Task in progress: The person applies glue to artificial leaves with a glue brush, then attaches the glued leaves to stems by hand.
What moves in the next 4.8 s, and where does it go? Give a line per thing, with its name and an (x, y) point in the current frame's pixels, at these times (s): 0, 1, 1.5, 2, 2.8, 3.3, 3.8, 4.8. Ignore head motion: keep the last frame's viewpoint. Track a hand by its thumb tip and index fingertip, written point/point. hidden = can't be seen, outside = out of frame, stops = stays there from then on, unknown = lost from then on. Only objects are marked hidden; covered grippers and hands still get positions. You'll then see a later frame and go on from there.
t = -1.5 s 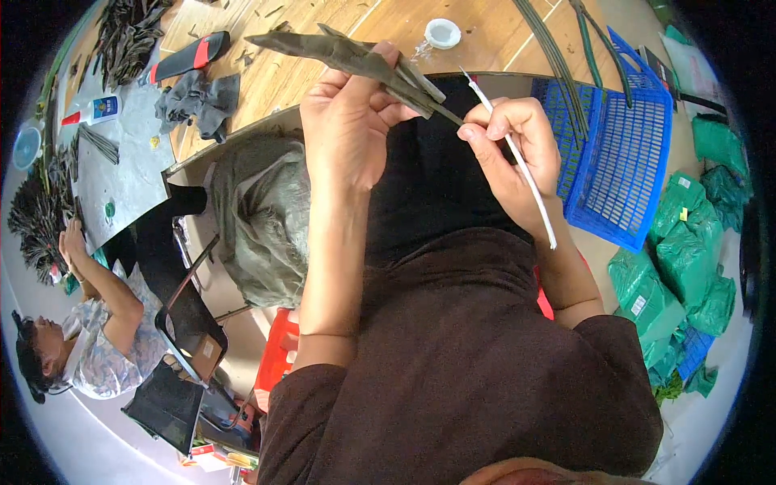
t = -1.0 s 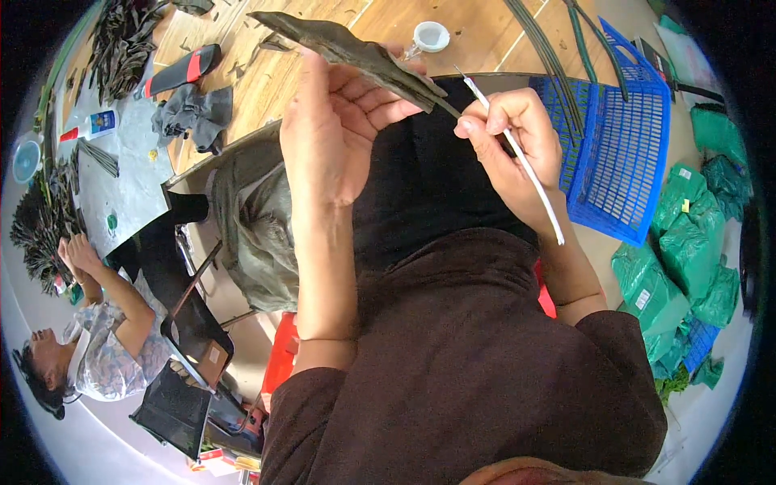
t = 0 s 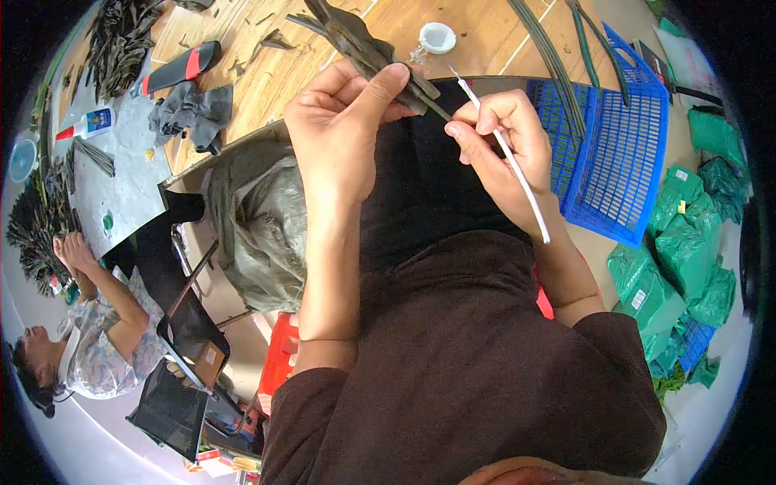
white glue brush: (510, 155) (501, 41) (505, 88) (518, 109) (503, 133) (519, 130) (470, 129) (477, 107)
dark green artificial stem: (441, 112) (395, 86) (416, 100) (417, 113) (435, 113) (448, 107) (422, 101) (384, 97)
dark olive artificial leaf: (364, 46) (325, 37) (350, 38) (344, 42) (349, 37) (385, 40) (336, 26) (303, 34)
left hand: (391, 71)/(390, 56) (349, 53)/(352, 51) (370, 64)/(375, 50) (371, 71)/(376, 54) (390, 72)/(391, 51) (415, 99)/(404, 52) (414, 79)/(395, 38) (365, 69)/(356, 62)
right hand: (451, 130)/(480, 122) (462, 28)/(445, 33) (475, 77)/(443, 87) (486, 95)/(451, 104) (439, 133)/(474, 121) (447, 125)/(497, 119) (416, 123)/(453, 121) (455, 78)/(455, 63)

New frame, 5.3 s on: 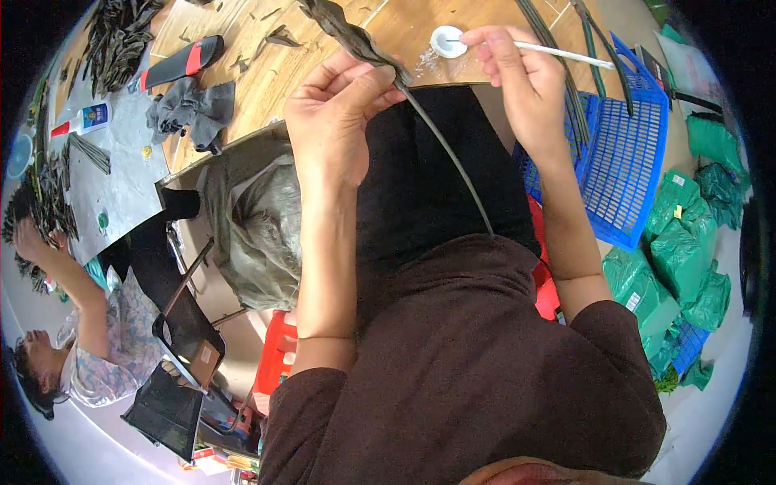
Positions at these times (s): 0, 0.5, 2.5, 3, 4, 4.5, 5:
white glue brush: (533, 47) (548, 83) (566, 172) (580, 181) (584, 179) hidden hidden
dark green artificial stem: (412, 99) (425, 104) (427, 101) (437, 100) (441, 75) hidden hidden
dark olive artificial leaf: (346, 34) (373, 38) (273, 14) (285, 10) outside hidden hidden
left hand: (383, 68)/(375, 54) (388, 71)/(388, 59) (345, 78)/(356, 28) (376, 77)/(377, 10) (404, 60)/(390, 3) outside outside/(299, 3)
right hand: (496, 35)/(466, 42) (529, 71)/(483, 76) (465, 158)/(520, 145) (473, 164)/(531, 153) (476, 140)/(537, 139) unknown

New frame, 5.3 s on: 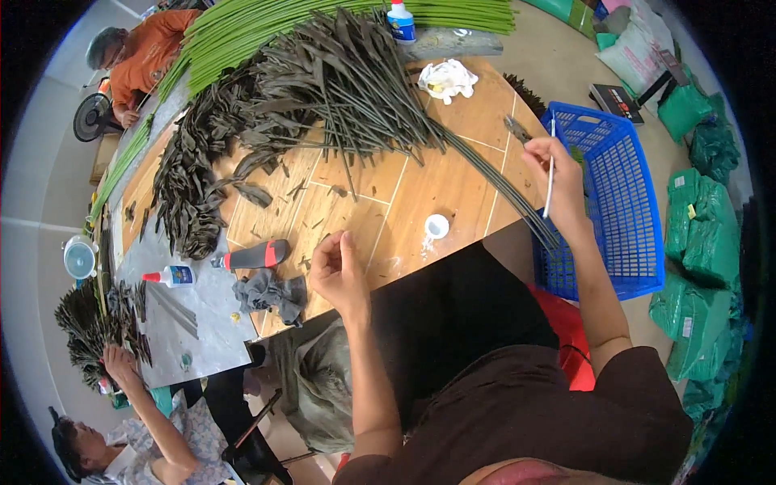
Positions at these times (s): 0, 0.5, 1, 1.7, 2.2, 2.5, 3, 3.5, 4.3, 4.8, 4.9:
white glue brush: (552, 167) (520, 185) (565, 203) (609, 240) (539, 280) (530, 293) (532, 286) (549, 273) (547, 275) (514, 303) (500, 313)
dark green artificial stem: hidden (485, 165) (523, 160) (565, 186) (455, 235) (448, 254) (453, 251) (477, 240) (478, 243) (432, 274) (411, 289)
dark olive artificial leaf: (252, 193) (252, 193) (252, 193) (247, 175) (328, 233) (345, 245) (344, 236) (345, 232) (298, 250) (328, 257) (345, 255)
dark olive artificial leaf: hidden hidden hidden (250, 177) (332, 236) (348, 246) (347, 237) (353, 230) (344, 255) stops
left hand: (344, 237)/(343, 236) (344, 233)/(343, 233) (333, 235)/(330, 230) (251, 191)/(247, 201) (329, 264)/(332, 265) (344, 277)/(335, 275) (342, 266)/(335, 268) (348, 261)/(346, 264) (306, 270)/(303, 275) (341, 272)/(342, 282) (352, 275)/(353, 283)
right hand: (527, 156)/(533, 150) (510, 180)/(521, 177) (549, 194)/(564, 198) (581, 222)/(599, 232) (503, 279)/(528, 280) (493, 292)/(516, 294) (496, 287)/(518, 290) (514, 276)/(539, 277) (514, 278)/(538, 279) (479, 303)/(502, 308) (464, 314)/(486, 320)

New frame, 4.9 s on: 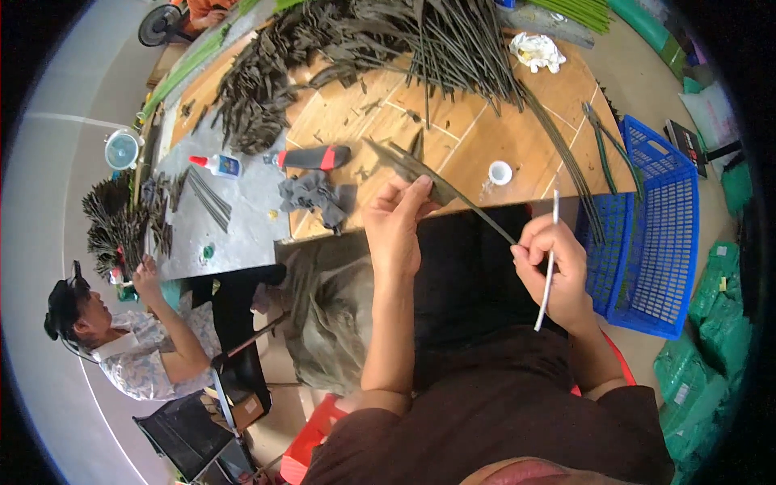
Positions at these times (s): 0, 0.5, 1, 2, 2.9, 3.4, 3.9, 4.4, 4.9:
white glue brush: (552, 257) (533, 249) (522, 248) (565, 194) (518, 198) (527, 210) (540, 219) (533, 236) (542, 233)
dark green artificial stem: (473, 207) (468, 210) (470, 209) (467, 218) (478, 216) (484, 222) (483, 228) (488, 224) (499, 222)
dark olive artificial leaf: (410, 171) (427, 188) (439, 184) (436, 184) (445, 179) (453, 188) (453, 195) (457, 195) (472, 191)
left hand: (417, 180)/(417, 189) (437, 194)/(441, 199) (444, 189)/(445, 190) (445, 194)/(444, 190) (452, 187)/(453, 186) (461, 193)/(460, 196) (459, 199)/(459, 200) (459, 199)/(463, 196) (480, 217)/(476, 191)
right hand: (516, 249)/(537, 257) (506, 242)/(521, 247) (501, 241)/(513, 244) (553, 171)/(528, 166) (513, 181)/(500, 202) (521, 193)/(507, 212) (538, 202)/(524, 218) (494, 242)/(517, 232) (506, 236)/(529, 231)

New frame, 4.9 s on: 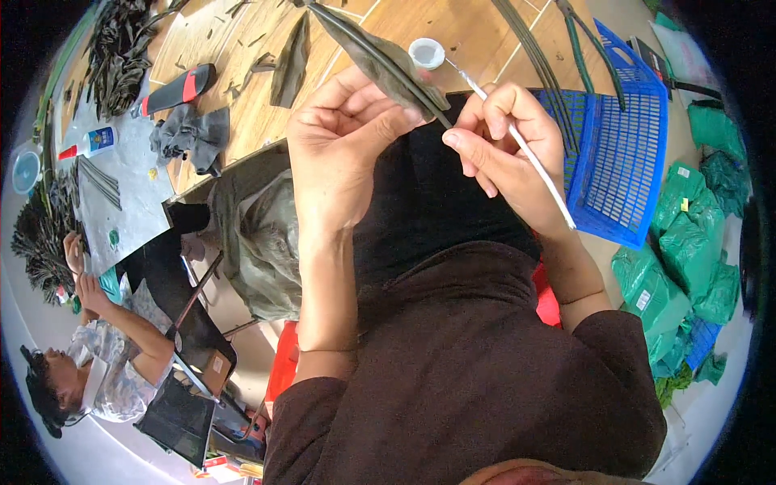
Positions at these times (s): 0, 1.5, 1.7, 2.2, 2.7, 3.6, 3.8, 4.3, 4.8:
white glue brush: (519, 139) (517, 65) (491, 52) (499, 84) (529, 111) (555, 154) (532, 164) (542, 162) (552, 146)
dark green artificial stem: (440, 116) (391, 106) (388, 106) (406, 116) (416, 132) (426, 129) (438, 127) (441, 129) (452, 126)
dark olive artificial leaf: (380, 59) (332, 49) (331, 50) (351, 50) (364, 59) (359, 53) (361, 50) (360, 57) (370, 42)
left hand: (404, 108)/(395, 66) (355, 72)/(353, 71) (353, 72)/(351, 73) (380, 78)/(366, 67) (391, 94)/(381, 78) (389, 85)/(376, 70) (395, 86)/(378, 69) (417, 103)/(396, 69) (418, 101)/(394, 69)
right hand: (454, 139)/(495, 134) (484, 48)/(449, 52) (453, 37)/(433, 50) (491, 61)/(454, 86) (512, 88)/(473, 110) (513, 129)/(490, 125) (457, 165)/(491, 151) (460, 160)/(500, 154) (477, 162)/(514, 148)

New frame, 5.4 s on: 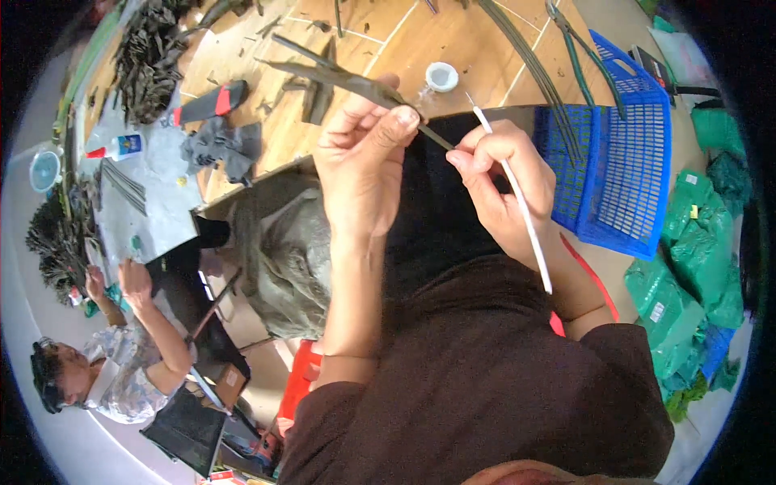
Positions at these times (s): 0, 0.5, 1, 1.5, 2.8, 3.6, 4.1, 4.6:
white glue brush: (515, 188) (532, 187) (575, 194) (547, 194) (594, 160) (547, 209) (533, 225) (538, 198)
dark green artificial stem: (434, 136) (460, 131) (528, 129) (485, 130) (524, 67) (466, 150) (450, 173) (466, 150)
dark olive artificial leaf: (349, 82) (373, 74) (453, 42) (376, 49) outside (412, 91) (400, 125) (424, 107)
dark olive artificial leaf: (320, 87) (320, 87) (320, 87) (320, 87) (313, 61) (347, 65) (336, 84) (345, 76)
left hand: (403, 115)/(389, 87) (434, 121)/(417, 85) (506, 115)/(493, 74) (435, 101)/(461, 84) (319, 82)/(311, 91) (409, 110)/(400, 95) (368, 131)/(378, 113) (371, 100)/(396, 106)
right hand: (457, 157)/(481, 158) (476, 159)/(505, 161) (534, 156)/(562, 161) (494, 160)/(528, 171) (531, 120)/(554, 131) (488, 178)/(519, 189) (469, 195)/(498, 206) (483, 171)/(508, 179)

